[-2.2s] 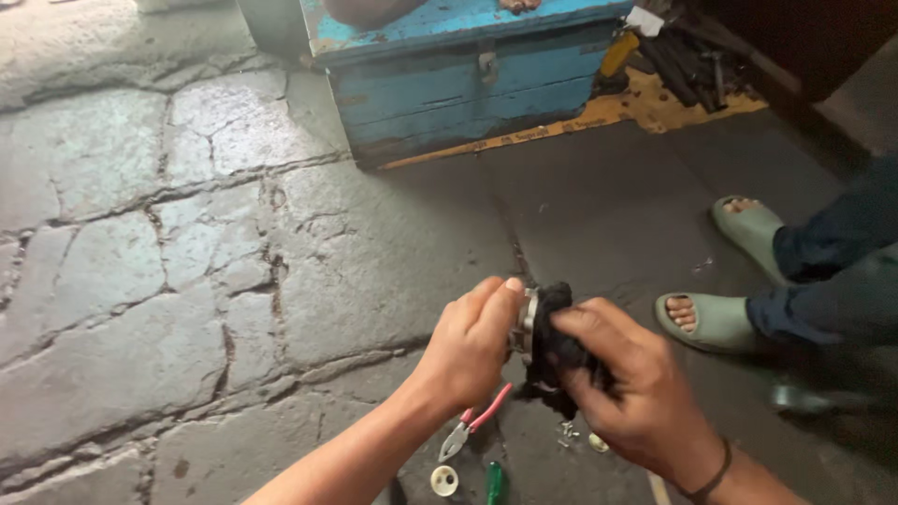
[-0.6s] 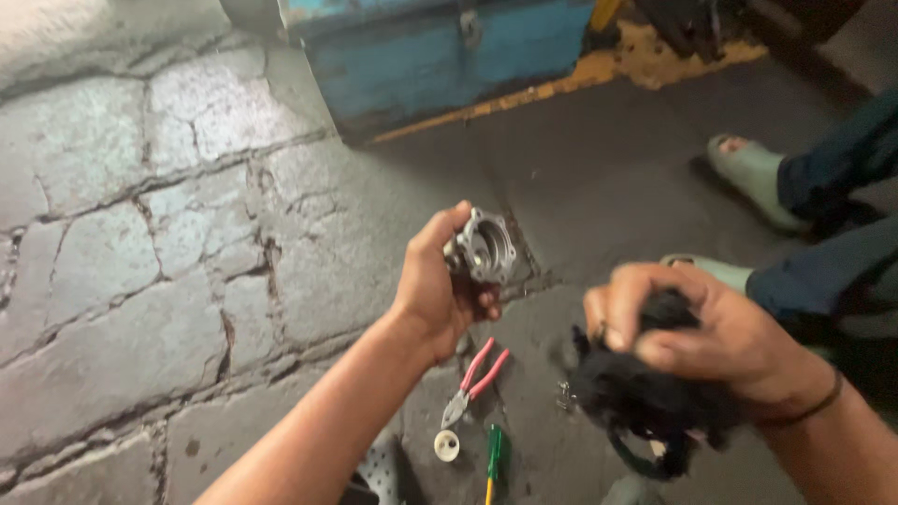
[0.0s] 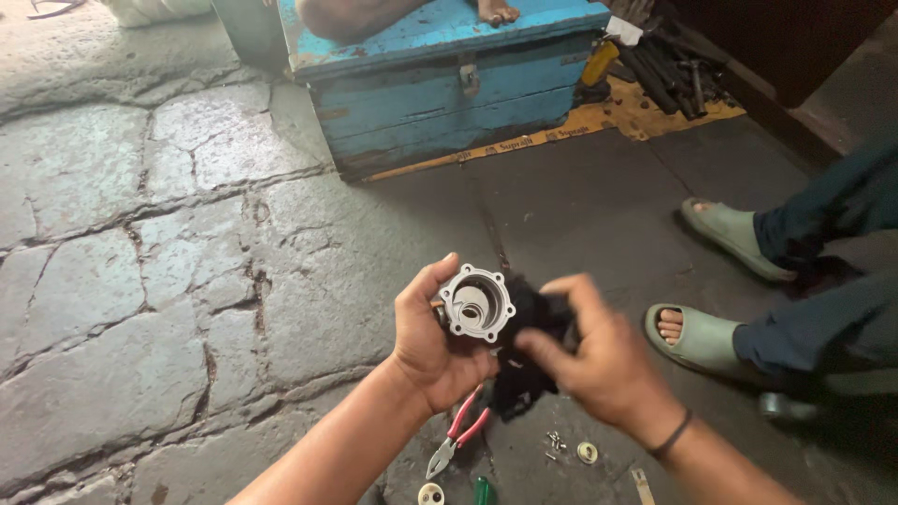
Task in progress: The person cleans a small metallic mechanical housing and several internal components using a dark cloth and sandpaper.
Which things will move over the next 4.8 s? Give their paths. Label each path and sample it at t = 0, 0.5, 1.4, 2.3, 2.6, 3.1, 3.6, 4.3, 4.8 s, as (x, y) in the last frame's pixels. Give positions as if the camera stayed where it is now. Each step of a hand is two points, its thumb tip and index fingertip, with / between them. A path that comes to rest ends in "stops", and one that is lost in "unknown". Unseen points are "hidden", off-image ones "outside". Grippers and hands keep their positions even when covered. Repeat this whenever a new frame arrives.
small silver metal housing: (476, 303) (459, 294) (478, 328) (474, 323) (479, 327) (479, 335) (482, 339) (487, 340) (496, 343)
black cloth rag: (529, 351) (480, 357) (479, 415) (471, 407) (474, 411) (475, 418) (474, 422) (479, 419) (488, 428)
folded dark sandpaper piece: hidden (562, 336) (595, 323) (587, 340) (584, 337) (583, 334) (581, 335) (601, 326) (603, 349)
left hand: (454, 260)/(503, 286) (437, 256)/(477, 291) (452, 266)/(503, 323) (446, 260)/(494, 318) (452, 262)/(499, 320) (457, 273)/(498, 326) (461, 277)/(501, 335) (464, 279)/(501, 338) (471, 283)/(512, 339)
right hand: (525, 330)/(532, 300) (522, 348)/(528, 305) (562, 318)/(571, 313) (591, 299)/(560, 308) (583, 306)/(560, 307) (577, 317)/(568, 308) (587, 306)/(573, 296) (592, 321)/(572, 305) (616, 305)/(569, 298)

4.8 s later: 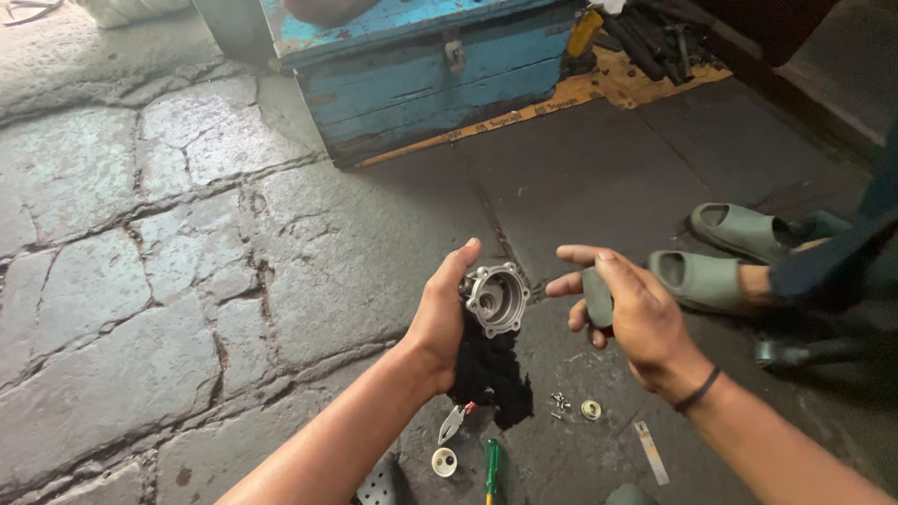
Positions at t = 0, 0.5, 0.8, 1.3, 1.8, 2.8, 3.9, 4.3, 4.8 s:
small silver metal housing: (495, 297) (495, 284) (492, 287) (492, 288) (516, 310) (522, 314) (508, 299) (498, 298) (487, 291)
black cloth rag: (492, 376) (499, 362) (493, 370) (493, 380) (495, 399) (493, 397) (493, 392) (493, 391) (496, 384)
folded dark sandpaper piece: (598, 297) (580, 285) (541, 281) (539, 271) (530, 276) (538, 276) (581, 274) (546, 294) (542, 299)
left hand: (468, 241)/(511, 292) (463, 233)/(517, 278) (465, 231)/(509, 277) (478, 240)/(512, 286) (485, 238)/(542, 274) (492, 246)/(550, 284) (479, 244)/(524, 293) (467, 248)/(511, 284) (466, 255)/(499, 277)
right hand: (608, 253)/(564, 253) (576, 247)/(543, 232) (534, 261)/(527, 240) (524, 265)/(520, 239) (521, 268)/(518, 256) (504, 289)/(508, 279) (582, 237)/(578, 234) (528, 271)/(534, 269) (530, 267)/(533, 267)

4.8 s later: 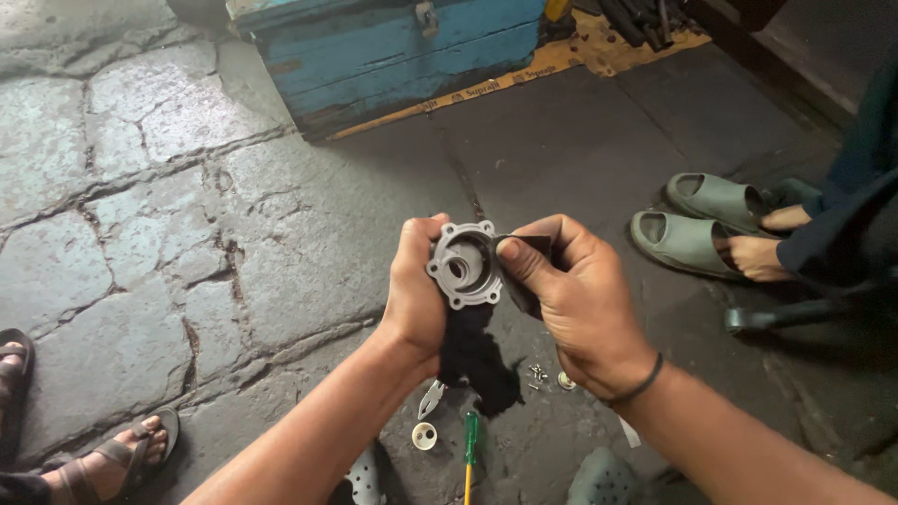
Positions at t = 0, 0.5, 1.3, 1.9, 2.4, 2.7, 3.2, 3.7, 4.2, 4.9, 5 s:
small silver metal housing: (466, 264) (475, 267) (502, 283) (479, 271) (467, 263) (475, 270) (480, 274) (452, 253) (370, 211) (480, 257) (484, 260)
black cloth rag: (477, 359) (480, 367) (486, 382) (478, 376) (486, 360) (489, 368) (492, 375) (491, 356) (437, 286) (485, 367) (490, 370)
folded dark sandpaper piece: (523, 271) (522, 259) (538, 216) (541, 259) (517, 283) (536, 256) (528, 264) (552, 231) (597, 217) (518, 290) (508, 292)
left hand: (444, 226)/(478, 249) (454, 224)/(489, 251) (472, 234)/(510, 265) (453, 226)/(497, 275) (432, 223)/(471, 248) (435, 227)/(477, 254) (441, 230)/(479, 258) (402, 222)/(454, 244) (337, 203)/(384, 204) (456, 206)/(502, 251) (461, 209)/(503, 252)
right hand: (510, 238)/(514, 238) (511, 234)/(514, 233) (539, 194)/(538, 201) (540, 224)/(539, 231) (502, 253)/(517, 256) (500, 253)/(520, 255) (502, 259)/(524, 267) (546, 208)/(552, 233) (595, 175)/(592, 210) (498, 298)/(501, 277) (488, 302)/(491, 279)

